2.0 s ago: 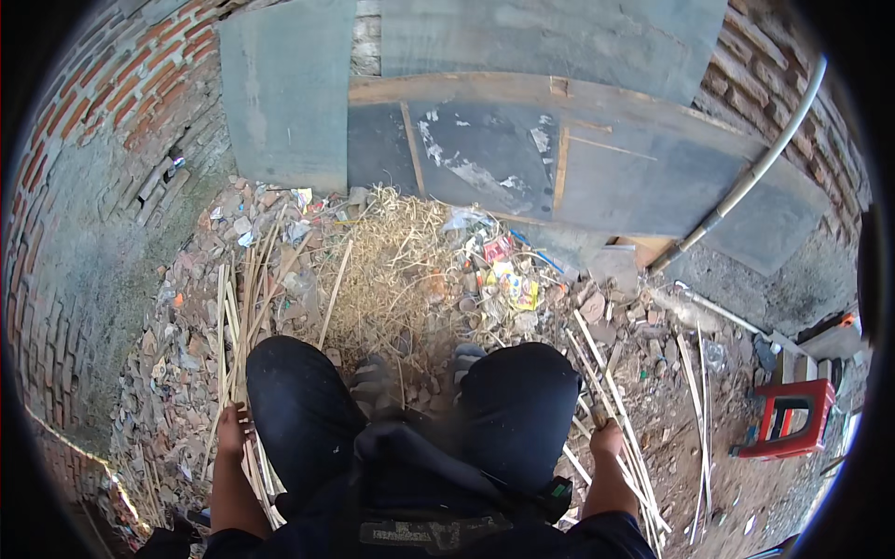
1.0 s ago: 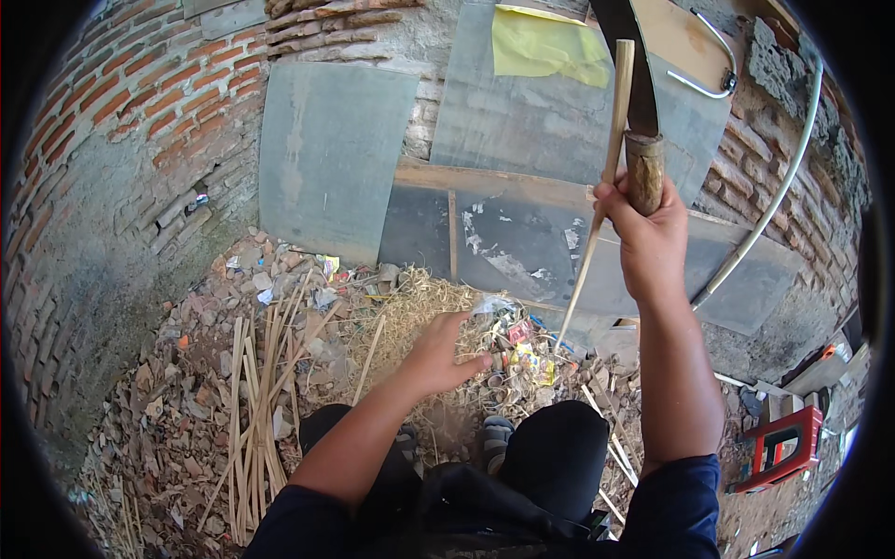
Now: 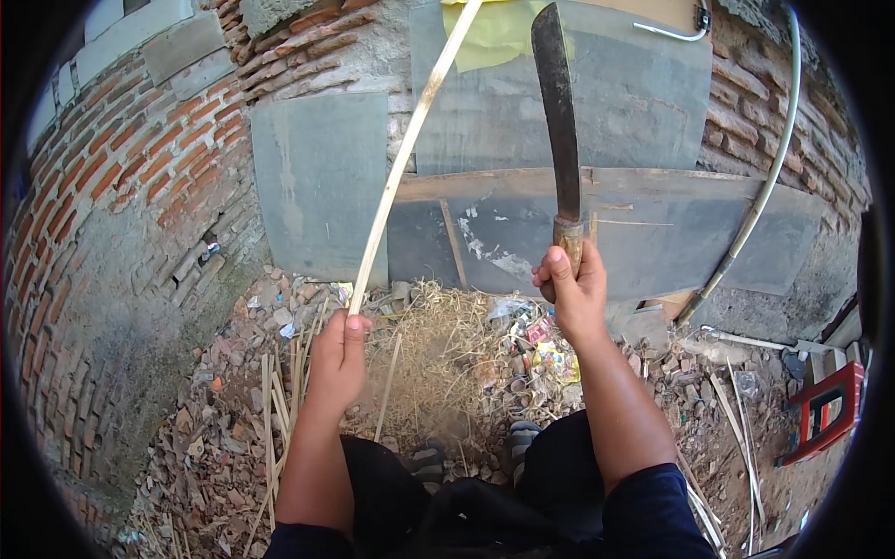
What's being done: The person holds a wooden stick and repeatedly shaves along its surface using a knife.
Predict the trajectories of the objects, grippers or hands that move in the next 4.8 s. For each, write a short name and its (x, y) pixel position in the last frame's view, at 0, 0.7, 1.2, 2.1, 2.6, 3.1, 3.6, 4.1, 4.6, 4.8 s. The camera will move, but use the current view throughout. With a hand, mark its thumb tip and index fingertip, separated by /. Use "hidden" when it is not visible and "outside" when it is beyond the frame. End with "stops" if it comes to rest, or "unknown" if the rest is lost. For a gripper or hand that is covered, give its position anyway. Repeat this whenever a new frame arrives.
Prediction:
machete knife with wooden handle: (564, 147) (514, 193) (407, 341) (427, 303) (405, 333) (427, 300) (450, 286) (454, 273) (461, 266) (424, 325)
thin pale bamboo stick: (399, 168) (339, 186) (461, 294) (440, 311) (436, 309) (439, 314) (444, 319) (444, 310) (446, 310) (451, 306)
left hand: (354, 317)/(365, 327) (323, 335)/(331, 353) (409, 388)/(408, 397) (412, 402)/(406, 402) (412, 411)/(404, 405) (415, 413)/(408, 405) stops
right hand: (551, 246)/(552, 246) (525, 290)/(533, 276) (485, 356)/(483, 335) (489, 331)/(491, 319) (481, 340)/(481, 328) (493, 321)/(495, 309) (509, 315)/(511, 303) (517, 309)/(518, 297) (520, 309)/(522, 294) (508, 316)/(507, 302)

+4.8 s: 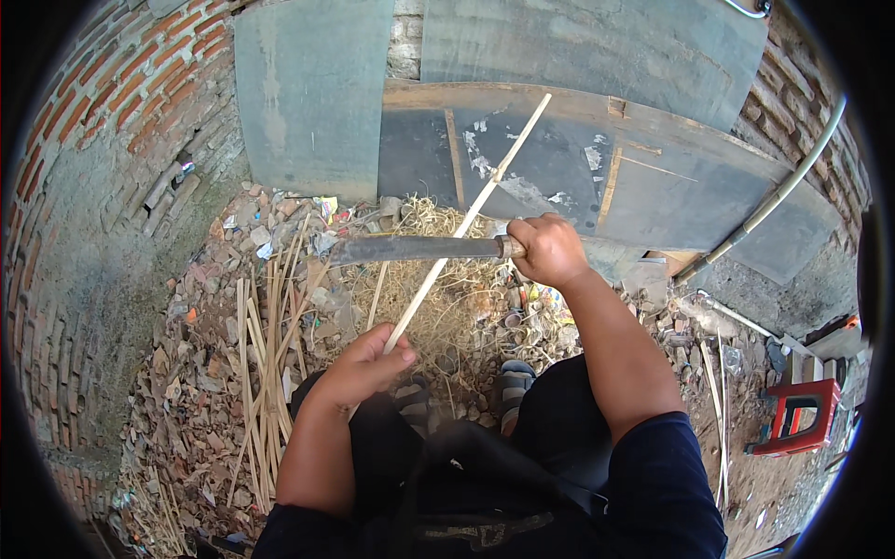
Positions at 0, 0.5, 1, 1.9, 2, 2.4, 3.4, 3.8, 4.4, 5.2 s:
machete knife with wooden handle: (424, 247) (498, 163) (448, 219) (457, 200) (420, 244) (461, 195) (422, 234) (426, 227) (412, 243) (432, 201)
thin pale bamboo stick: (463, 226) (465, 227) (452, 251) (441, 251) (445, 247) (446, 244) (418, 219) (422, 237) (434, 238) (430, 241)
left hand: (415, 353)/(407, 350) (413, 353)/(410, 352) (387, 362)/(381, 364) (381, 370)/(379, 373) (379, 369)/(380, 373) (379, 371)/(380, 372) (360, 353)/(370, 361) (364, 362)/(369, 377) (365, 349)/(372, 367) (372, 354)/(371, 375)
right hand: (522, 245)/(523, 228) (544, 230)/(551, 219) (523, 250)/(526, 234) (520, 247)/(521, 231) (511, 259)/(508, 241) (529, 244)/(532, 229) (497, 262)/(509, 248) (499, 258)/(510, 237) (484, 268)/(490, 251) (492, 250)/(497, 236)

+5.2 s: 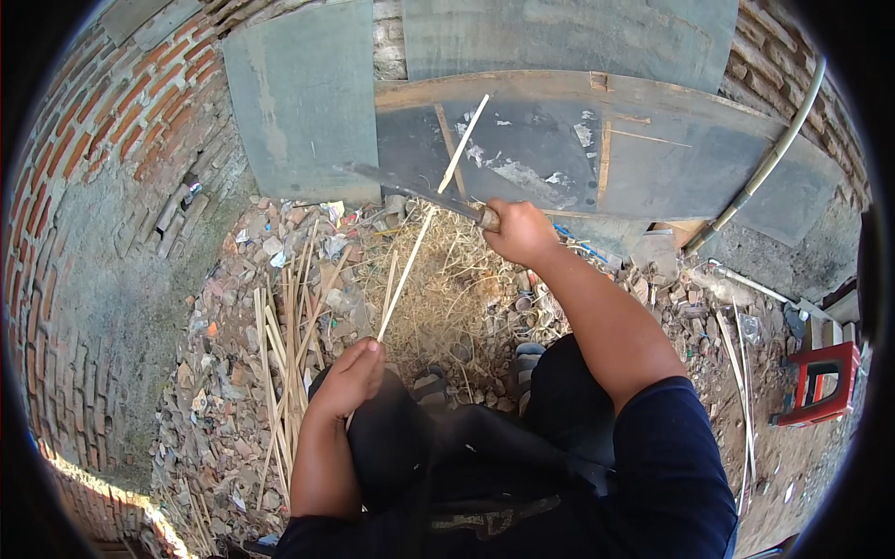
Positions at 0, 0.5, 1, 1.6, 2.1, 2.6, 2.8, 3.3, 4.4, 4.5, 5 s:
machete knife with wooden handle: (424, 193) (422, 207) (417, 227) (427, 215) (419, 226) (453, 195) (425, 219) (453, 183) (429, 215) (435, 215) (428, 222)
thin pale bamboo stick: (424, 231) (429, 228) (434, 240) (433, 251) (437, 247) (439, 244) (433, 247) (435, 251) (435, 246) (442, 243) (440, 233)
left hand: (378, 343)/(378, 363) (379, 342)/(380, 366) (396, 365)/(385, 374) (411, 370)/(394, 373) (409, 373)/(391, 373) (409, 377)/(391, 374) (407, 378)/(389, 375) (408, 382)/(390, 375) (407, 378)/(389, 373) (408, 377)/(389, 373) (400, 369)/(386, 376)
right hand: (486, 234)/(491, 220) (494, 238)/(490, 217) (497, 244)/(495, 230) (501, 236)/(501, 223) (494, 243)/(494, 230) (516, 230)/(512, 211) (503, 240)/(497, 223) (513, 232)/(509, 212) (509, 239)/(506, 224) stops

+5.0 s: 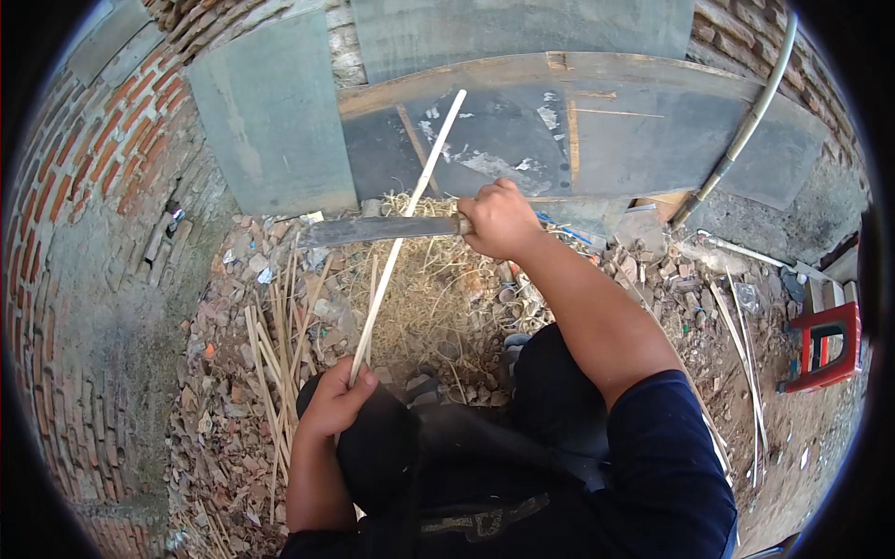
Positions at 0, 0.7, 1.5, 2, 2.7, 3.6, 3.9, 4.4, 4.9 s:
machete knife with wooden handle: (389, 228) (380, 254) (383, 221) (372, 246) (383, 259) (406, 210) (378, 245) (428, 186) (439, 167)
thin pale bamboo stick: (400, 238) (395, 248) (400, 240) (390, 231) (405, 240) (404, 259) (405, 255) (411, 266) (415, 260)
left hand: (375, 377)/(364, 385) (381, 396)/(361, 387) (350, 362)/(363, 382) (353, 362)/(365, 365) (373, 377)/(368, 382) (386, 386)/(370, 381) (385, 393)/(370, 383) (395, 388)/(377, 380) (393, 388)/(378, 384)
right hand: (470, 230)/(469, 218) (462, 244)/(458, 232) (463, 236)/(462, 221) (459, 246)/(448, 228) (462, 251)/(457, 236) (470, 237)/(468, 228) (460, 245)/(456, 233) (497, 219)/(491, 204) (497, 214)/(496, 201)

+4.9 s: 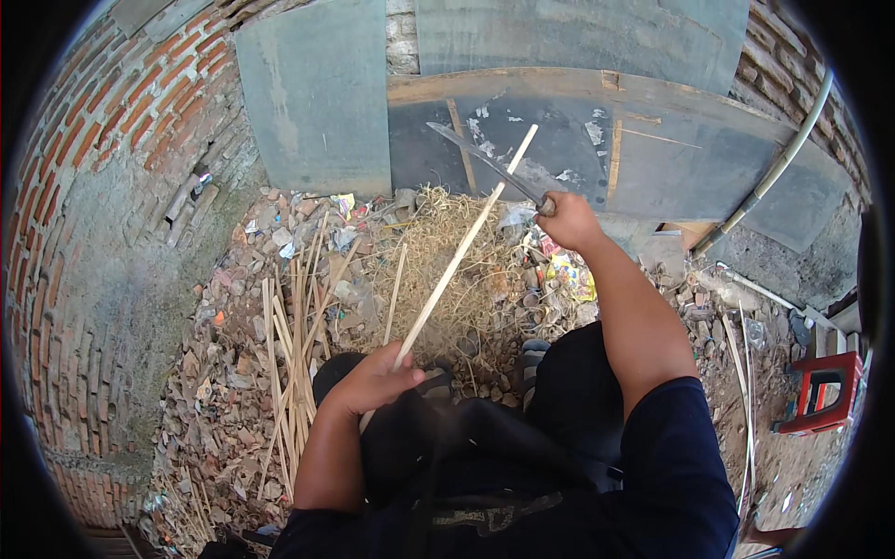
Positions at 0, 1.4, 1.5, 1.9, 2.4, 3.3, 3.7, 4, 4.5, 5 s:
machete knife with wooden handle: (492, 164) (446, 208) (447, 208) (439, 214) (429, 223) (442, 223) (464, 193) (450, 210) (461, 199) (419, 244)
thin pale bamboo stick: (461, 250) (416, 223) (415, 223) (418, 223) (451, 234) (453, 254) (442, 241) (444, 257) (431, 239) (445, 243)
left hand: (422, 374)/(407, 368) (381, 339)/(391, 343) (381, 340)/(390, 344) (384, 340)/(387, 345) (399, 350)/(397, 355) (403, 355)/(398, 359) (394, 355)/(391, 360) (394, 360)/(391, 363) (385, 360)/(385, 360) (388, 366)/(386, 365)
right hand: (542, 217)/(543, 205) (522, 232)/(520, 217) (522, 233)/(519, 216) (519, 234)/(517, 221) (497, 242)/(501, 228) (511, 250)/(509, 238) (523, 232)/(521, 221) (514, 234)/(511, 228) (523, 236)/(519, 224) (505, 248)/(502, 237)

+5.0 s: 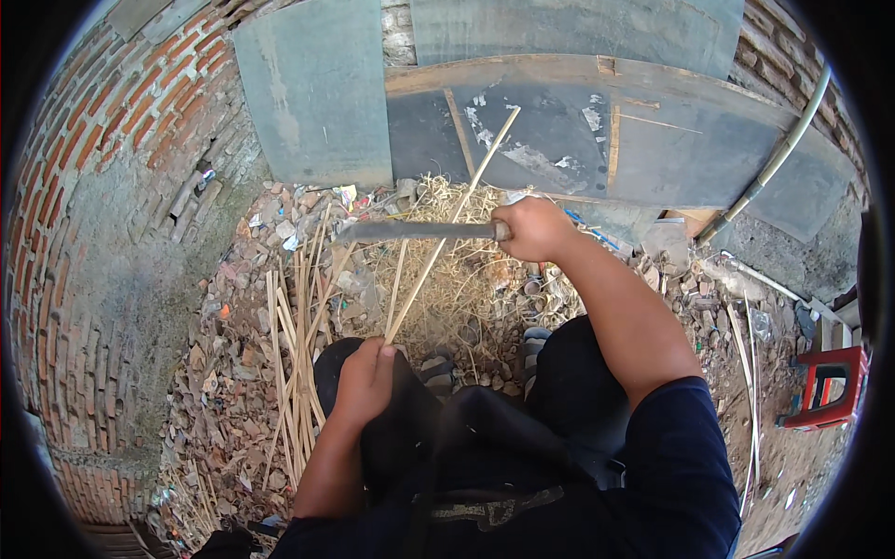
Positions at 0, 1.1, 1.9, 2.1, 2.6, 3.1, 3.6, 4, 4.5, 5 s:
machete knife with wooden handle: (424, 231) (483, 156) (496, 145) (466, 173) (449, 185) (504, 131) (406, 243) (425, 203) (442, 197) (422, 229)
thin pale bamboo stick: (449, 229) (458, 234) (445, 235) (438, 233) (422, 253) (412, 263) (418, 210) (437, 218) (444, 233) (453, 231)
left hand: (390, 350)/(389, 350) (390, 349)/(391, 351) (376, 364)/(382, 372) (370, 370)/(377, 379) (349, 401)/(352, 410) (347, 406)/(358, 413) (367, 359)/(377, 378) (402, 341)/(396, 352) (420, 363)/(400, 358) (419, 372)/(402, 364)
right hand: (510, 235)/(506, 224) (538, 209)/(536, 197) (554, 199)/(549, 185) (544, 209)/(540, 196) (539, 217)/(532, 200) (551, 196)/(554, 182) (497, 251)/(489, 232) (504, 230)/(499, 216) (508, 227)/(504, 218) (510, 234)/(504, 224)

